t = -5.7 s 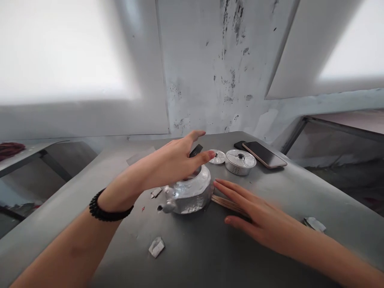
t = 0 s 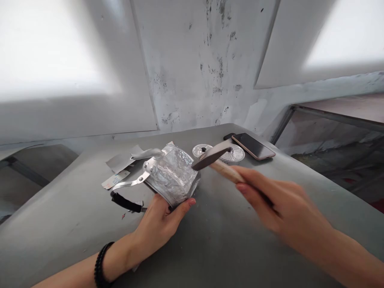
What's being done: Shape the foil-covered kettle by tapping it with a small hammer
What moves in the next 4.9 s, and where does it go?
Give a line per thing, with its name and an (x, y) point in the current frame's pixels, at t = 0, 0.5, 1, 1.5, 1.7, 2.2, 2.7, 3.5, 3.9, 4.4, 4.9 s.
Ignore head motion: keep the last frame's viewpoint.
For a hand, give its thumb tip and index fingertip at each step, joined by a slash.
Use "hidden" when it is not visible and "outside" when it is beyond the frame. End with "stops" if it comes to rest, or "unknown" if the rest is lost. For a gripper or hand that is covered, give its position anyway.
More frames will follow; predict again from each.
small hammer with wooden handle: (229, 173) (217, 184) (223, 181) (220, 180) (242, 163) (221, 177) (249, 158) (224, 175) (237, 163) (221, 178) (233, 167)
left hand: (190, 197)/(186, 204) (191, 196)/(184, 208) (189, 195)/(183, 203) (190, 197)/(182, 210) (190, 195)/(180, 210) (190, 198)/(180, 214) (190, 200)/(178, 217) (189, 200)/(181, 215) (189, 196)/(177, 211) (189, 196)/(183, 206) (188, 196)/(182, 206)
right hand: (241, 186)/(228, 177) (234, 194)/(221, 184) (237, 194)/(221, 176) (236, 193)/(222, 180) (246, 182)/(231, 165) (236, 189)/(221, 181) (243, 178)/(230, 177) (231, 182)/(234, 199) (238, 176)/(240, 192) (228, 187)/(223, 196) (239, 180)/(225, 171)

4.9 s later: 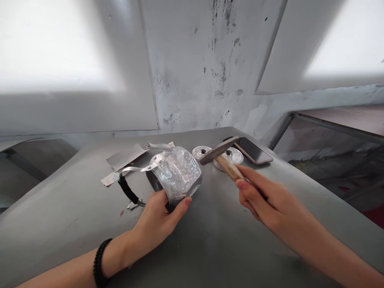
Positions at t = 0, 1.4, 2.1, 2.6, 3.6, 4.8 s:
foil-covered kettle with black handle: (176, 174) (174, 176) (184, 183) (184, 182) (178, 181) (175, 180)
small hammer with wooden handle: (231, 170) (239, 169) (226, 177) (223, 180) (222, 182) (264, 157)
left hand: (187, 197)/(180, 207) (176, 188)/(175, 196) (186, 175)/(192, 177) (183, 174)/(190, 181) (194, 191)/(193, 189) (194, 191)/(193, 194)
right hand: (236, 183)/(223, 175) (242, 182)/(228, 165) (232, 189)/(218, 174) (231, 196)/(222, 188) (228, 191)/(222, 192) (260, 169)/(246, 165)

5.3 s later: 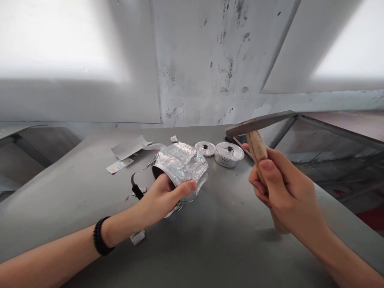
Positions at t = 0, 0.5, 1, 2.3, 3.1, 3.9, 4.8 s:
foil-covered kettle with black handle: (181, 170) (181, 170) (179, 169) (177, 166) (183, 168) (201, 182) (200, 183)
small hammer with wooden handle: (259, 155) (224, 168) (225, 165) (220, 171) (237, 159) (243, 172) (230, 172)
left hand: (198, 180)/(194, 185) (198, 181)/(192, 187) (197, 181)/(193, 188) (193, 176)/(189, 183) (190, 166)/(187, 174) (197, 178)/(204, 181) (195, 175)/(207, 174)
right hand: (254, 163)/(239, 162) (234, 174)/(224, 168) (235, 174)/(222, 171) (231, 179)/(221, 174) (243, 173)/(229, 163) (243, 183)/(229, 168) (240, 186)/(225, 165)

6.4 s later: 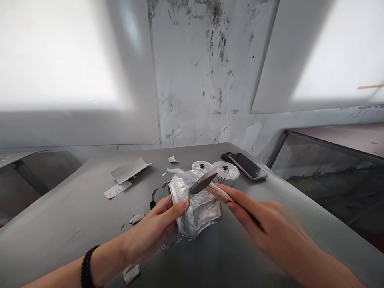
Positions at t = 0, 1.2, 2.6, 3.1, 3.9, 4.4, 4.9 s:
foil-covered kettle with black handle: (194, 204) (184, 194) (173, 215) (173, 210) (174, 212) (174, 213) (171, 212)
small hammer with wooden handle: (220, 194) (221, 191) (218, 193) (242, 190) (243, 191) (240, 202) (223, 212)
left hand: (191, 198)/(200, 198) (187, 204)/(182, 192) (172, 182)/(174, 192) (173, 193)/(179, 196) (174, 204)/(176, 197) (172, 204)/(175, 198) (172, 193)/(172, 200)
right hand: (230, 207)/(213, 189) (232, 206)/(218, 188) (226, 204)/(214, 190) (242, 203)/(230, 191) (243, 200)/(235, 213) (235, 209)/(229, 220) (222, 223)/(214, 215)

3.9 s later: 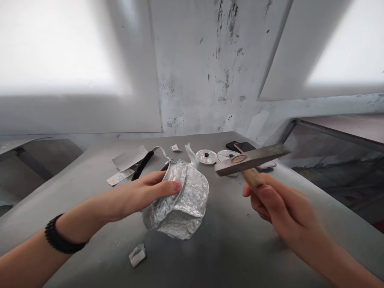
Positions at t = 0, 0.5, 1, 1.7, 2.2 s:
foil-covered kettle with black handle: (178, 200) (178, 200) (175, 199) (173, 192) (175, 193)
small hammer with wooden handle: (254, 179) (250, 190) (230, 200) (247, 166) (244, 172)
left hand: (179, 192)/(181, 184) (176, 191)/(178, 185) (177, 180)/(176, 187) (174, 162)/(175, 181) (172, 163)/(176, 183)
right hand: (255, 188)/(244, 201) (246, 197)/(238, 208) (230, 211)/(220, 202) (246, 183)/(252, 199) (244, 189)/(241, 199)

